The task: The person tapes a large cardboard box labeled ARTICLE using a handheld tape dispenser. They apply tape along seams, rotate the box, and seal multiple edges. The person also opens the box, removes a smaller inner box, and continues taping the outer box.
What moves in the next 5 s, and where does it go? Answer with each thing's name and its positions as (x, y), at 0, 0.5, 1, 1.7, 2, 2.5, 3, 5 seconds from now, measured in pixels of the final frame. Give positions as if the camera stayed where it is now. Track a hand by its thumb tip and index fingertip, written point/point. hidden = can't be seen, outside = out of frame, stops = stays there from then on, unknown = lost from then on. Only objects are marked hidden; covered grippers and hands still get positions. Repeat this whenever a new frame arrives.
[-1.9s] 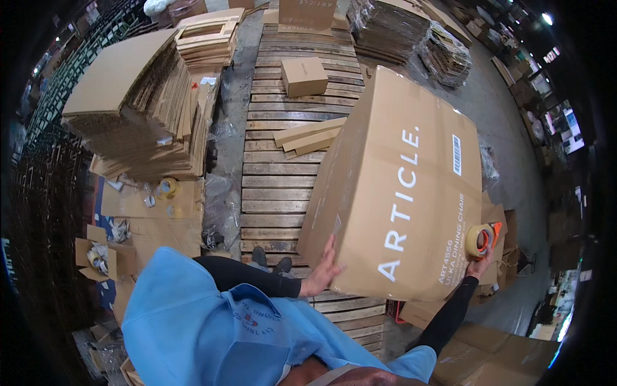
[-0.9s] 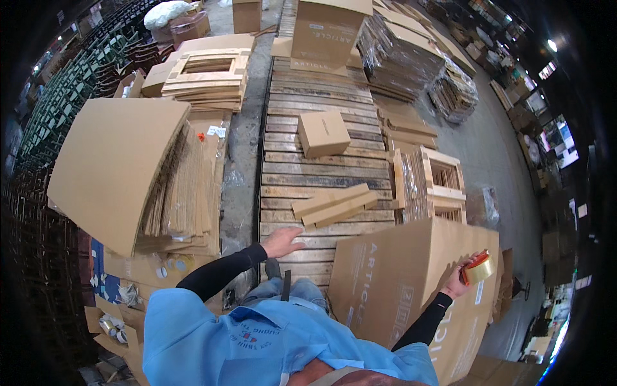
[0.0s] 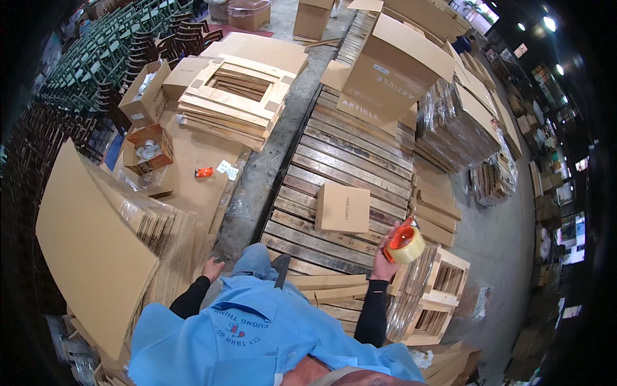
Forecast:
orange tape dispenser with clear tape roll: (404, 242) (420, 183) (421, 164) (422, 158) (441, 145) (453, 59) (422, 53) (431, 55)
large ARTICLE cardboard box with open flaps: (395, 69) (395, 69) (395, 69) (395, 69) (395, 69) (395, 69) (395, 69) (407, 48)
left hand: (225, 264)/(214, 256) (263, 214)/(255, 214) (290, 152)/(278, 153) (361, 97)/(355, 98) (403, 39)/(404, 36) (406, 38)/(400, 39) (407, 44)/(399, 40) (421, 4)/outside
right hand: (412, 247)/(407, 227) (422, 183)/(416, 172) (420, 160)/(415, 154) (423, 157)/(421, 153) (442, 143)/(439, 140) (453, 57)/(447, 55) (422, 51)/(420, 53) (430, 54)/(427, 54)

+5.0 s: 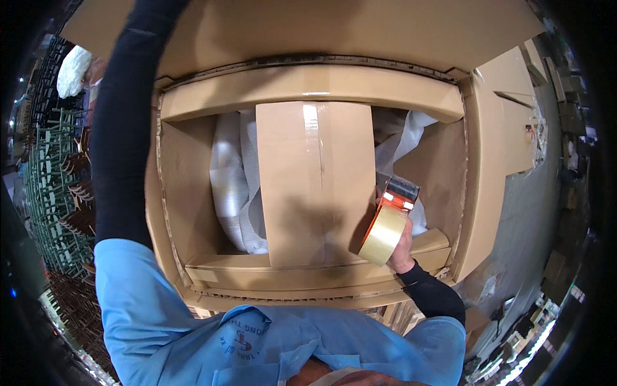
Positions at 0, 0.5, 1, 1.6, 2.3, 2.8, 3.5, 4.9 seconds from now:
orange tape dispenser with clear tape roll: (388, 222) (376, 231) (382, 231) (380, 225) (400, 195) (374, 194) (339, 178) (337, 164)
large ARTICLE cardboard box with open flaps: (313, 179) (315, 200) (309, 187) (304, 175) (308, 183) stops
left hand: outside (258, 198)/(234, 201) unknown
right hand: (386, 217)/(378, 205) (375, 222)/(370, 214) (377, 230)/(371, 223) (378, 223)/(373, 210) (402, 208)/(429, 176) (377, 214)/(401, 174) (325, 206)/(363, 159) (331, 184)/(360, 145)

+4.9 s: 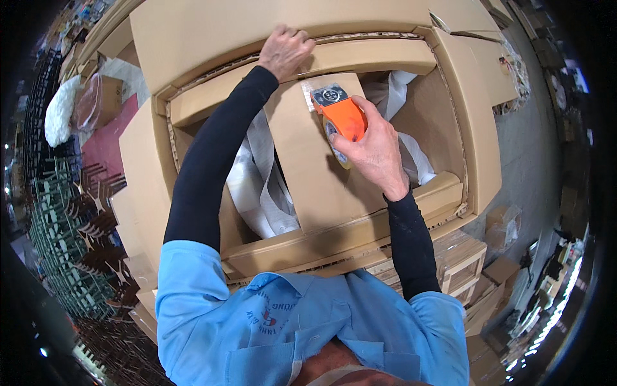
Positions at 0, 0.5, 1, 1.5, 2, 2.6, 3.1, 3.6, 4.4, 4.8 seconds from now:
orange tape dispenser with clear tape roll: (340, 118) (340, 117) (331, 114) (332, 113) (328, 120) (375, 263) (368, 239) (377, 276) (390, 278) (393, 264)
left hand: (301, 50)/(303, 47) (300, 55)/(299, 48) (304, 64)/(301, 51) (306, 54)/(296, 48) (305, 53)/(297, 46) (311, 66)/(308, 53) (349, 187)/(338, 159) (352, 204)/(342, 180) (367, 232)/(363, 212) (363, 234)/(366, 219)
right hand: (339, 135)/(355, 99) (341, 136)/(355, 101) (332, 136)/(345, 100) (334, 136)/(346, 101) (328, 148)/(344, 113) (369, 286)/(389, 249) (367, 258)/(377, 233) (376, 298)/(388, 262) (391, 297)/(401, 277) (387, 262)/(400, 247)

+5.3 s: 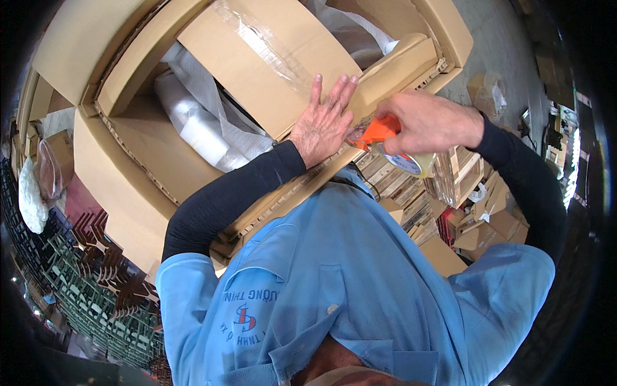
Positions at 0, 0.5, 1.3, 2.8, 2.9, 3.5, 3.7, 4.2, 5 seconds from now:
orange tape dispenser with clear tape roll: (393, 142) (425, 159) (407, 154) (408, 200) (411, 198) (401, 182) (353, 173) (361, 183) (496, 147)
flat cardboard sheet: hidden hidden hidden (170, 235) (170, 235) (170, 235) (170, 235) (170, 235) (186, 223)
left hand: (347, 127)/(338, 116) (356, 127)/(346, 111) (374, 143)/(368, 136) (378, 156)/(376, 141) (383, 161)/(382, 147) (287, 257)/(279, 258) (285, 254)/(277, 253) (295, 236)/(289, 237) (218, 207)/(227, 208)
right hand: (389, 143)/(405, 129) (417, 156)/(430, 143) (409, 151)/(411, 142) (410, 203)/(402, 195) (415, 202)/(406, 192) (400, 179)/(380, 170) (363, 174)/(334, 156) (367, 194)/(347, 161) (477, 162)/(474, 126)

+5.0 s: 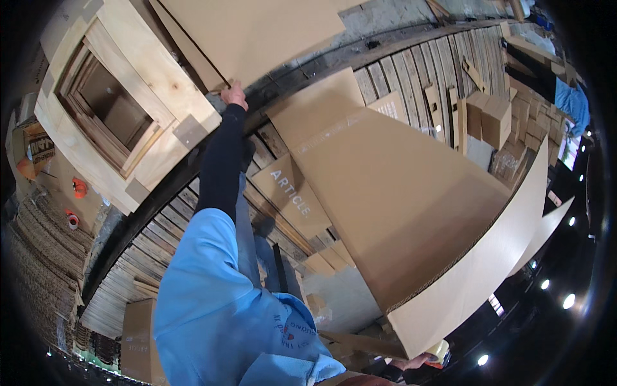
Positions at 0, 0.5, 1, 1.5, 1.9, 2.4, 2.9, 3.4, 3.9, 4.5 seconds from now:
orange tape dispenser with clear tape roll: (438, 354) (437, 355) (430, 360) (412, 350) (407, 342) (390, 354) (415, 329) (426, 311) (427, 304) (413, 306)
flat cardboard sheet: (260, 34) (257, 29) (255, 24) outside outside (496, 357) (435, 348) (435, 325) (435, 311) (418, 285)
left hand: (238, 79)/(225, 87) (241, 88)/(224, 94) (234, 87)/(235, 91) (201, 39)/(192, 41) outside (374, 344)/(387, 325) (394, 343)/(406, 326) (395, 302)/(395, 300) (482, 277)/(504, 266) (452, 260)/(464, 241)
right hand: (431, 354)/(428, 344) (432, 347)/(428, 341) (425, 354)/(420, 349) (411, 353)/(410, 349) (405, 345)/(407, 342) (398, 356)/(411, 340) (417, 332)/(422, 323) (426, 312)/(426, 306) (428, 307)/(437, 299) (414, 310)/(426, 302)

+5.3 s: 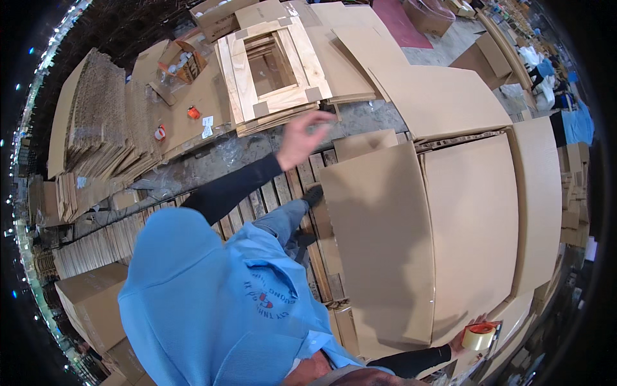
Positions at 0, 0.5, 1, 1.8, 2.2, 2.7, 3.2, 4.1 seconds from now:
orange tape dispenser with clear tape roll: (480, 336) (447, 345) (389, 215) (346, 100) (385, 210) (457, 369) (459, 357) (469, 329)
rectangular wooden frame: (273, 66) (271, 69) (282, 62) (279, 101) (331, 134) (446, 267) (466, 251) (464, 275)
left hand: (327, 129)/(332, 118) (279, 127)/(278, 115) (279, 118)/(278, 101) (277, 118)/(276, 112) (236, 131)/(254, 128) (364, 139)/(378, 128) (412, 167)/(414, 156) (399, 212)/(414, 190)
right hand: (485, 333)/(492, 323) (455, 345)/(462, 319) (385, 220)/(385, 197) (347, 103)/(350, 105) (382, 209)/(386, 196) (457, 369)/(466, 357) (460, 356)/(466, 347) (470, 333)/(469, 331)

